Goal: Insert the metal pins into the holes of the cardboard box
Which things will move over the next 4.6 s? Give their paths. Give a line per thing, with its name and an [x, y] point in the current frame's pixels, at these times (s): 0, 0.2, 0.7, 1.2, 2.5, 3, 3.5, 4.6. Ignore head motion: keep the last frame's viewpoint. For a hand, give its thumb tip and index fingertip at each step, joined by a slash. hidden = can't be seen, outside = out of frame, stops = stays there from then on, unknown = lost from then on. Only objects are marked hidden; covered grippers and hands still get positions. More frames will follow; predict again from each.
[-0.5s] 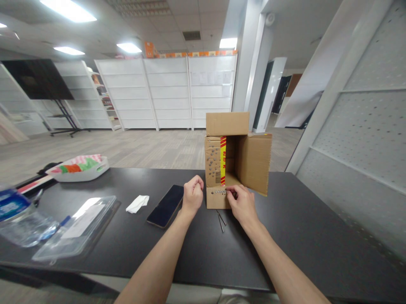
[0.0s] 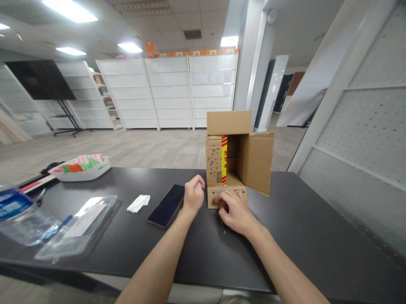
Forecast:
thin metal pin: [222, 216] [222, 215] [221, 213] [224, 217] [223, 191] [225, 189] [228, 188] [234, 187]
left hand: [199, 186]/[202, 190] [199, 186]/[202, 190] [199, 186]/[202, 190] [200, 187]/[202, 190] [219, 186]/[223, 188] [238, 199]/[241, 182] [224, 187]/[222, 186] [211, 178]/[210, 189]
right hand: [226, 209]/[218, 205] [225, 214]/[218, 211] [228, 217]/[226, 215] [232, 218]/[233, 219] [222, 195]/[220, 196] [229, 193]/[225, 190] [232, 190]/[229, 190] [242, 185]/[240, 183]

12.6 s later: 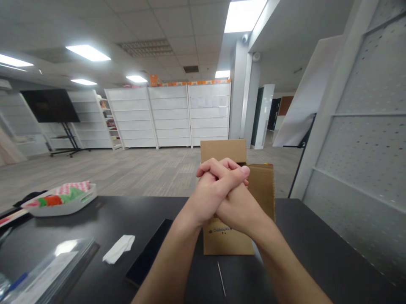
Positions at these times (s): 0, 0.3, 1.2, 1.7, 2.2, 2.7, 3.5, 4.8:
thin metal pin: [221, 278] [221, 278] [221, 278] [221, 278] [221, 278] [221, 278] hidden [215, 266]
right hand: [207, 189]/[196, 180] [208, 190]/[201, 183] [202, 192]/[200, 186] [229, 191]/[230, 167] [250, 246]/[237, 232] [247, 247]/[235, 235] [235, 298]/[217, 295] [227, 270]/[217, 270]

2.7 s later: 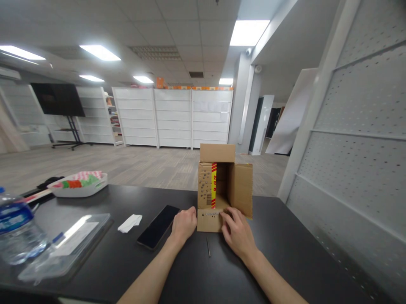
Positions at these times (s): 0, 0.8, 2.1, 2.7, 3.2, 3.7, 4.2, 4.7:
thin metal pin: [208, 247] hidden [205, 238] [213, 223] [226, 213] [225, 211] stops
right hand: [229, 224]/[221, 215] [216, 255]/[204, 252] [213, 238]/[206, 239] [217, 226]/[213, 227] [227, 214]/[227, 212] [227, 213]/[226, 210] [226, 213]/[224, 211] [225, 214]/[222, 214]

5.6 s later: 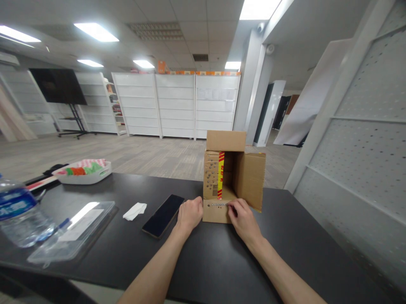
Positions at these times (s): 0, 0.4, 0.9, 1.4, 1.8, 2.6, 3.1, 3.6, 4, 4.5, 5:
thin metal pin: hidden hidden hidden hidden hidden hidden [212, 203] [211, 205] [211, 205] [210, 206] [208, 231]
right hand: [232, 207]/[227, 208] [232, 207]/[228, 205] [230, 209]/[225, 207] [229, 209]/[223, 207] [227, 211]/[222, 207] [222, 212]/[217, 210] [214, 206]/[213, 204] [214, 207]/[213, 206] [215, 207]/[213, 207] [215, 207]/[214, 208] [215, 239]/[212, 243]

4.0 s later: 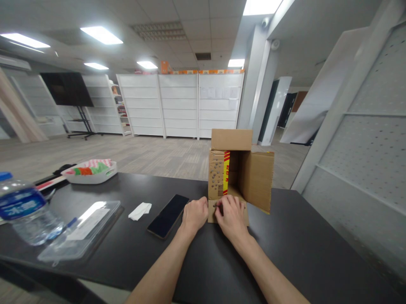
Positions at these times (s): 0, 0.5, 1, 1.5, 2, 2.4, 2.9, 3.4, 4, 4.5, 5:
thin metal pin: [217, 205] [216, 207] [214, 232] stops
right hand: [221, 207]/[219, 207] [221, 208]/[220, 209] [222, 241]/[219, 245] [222, 247]/[217, 248] [221, 245]/[216, 246] [220, 244]/[215, 246] [228, 208]/[226, 208] [224, 206]/[223, 205] [223, 205]/[221, 206] [223, 207]/[222, 208] [223, 209]/[220, 210]

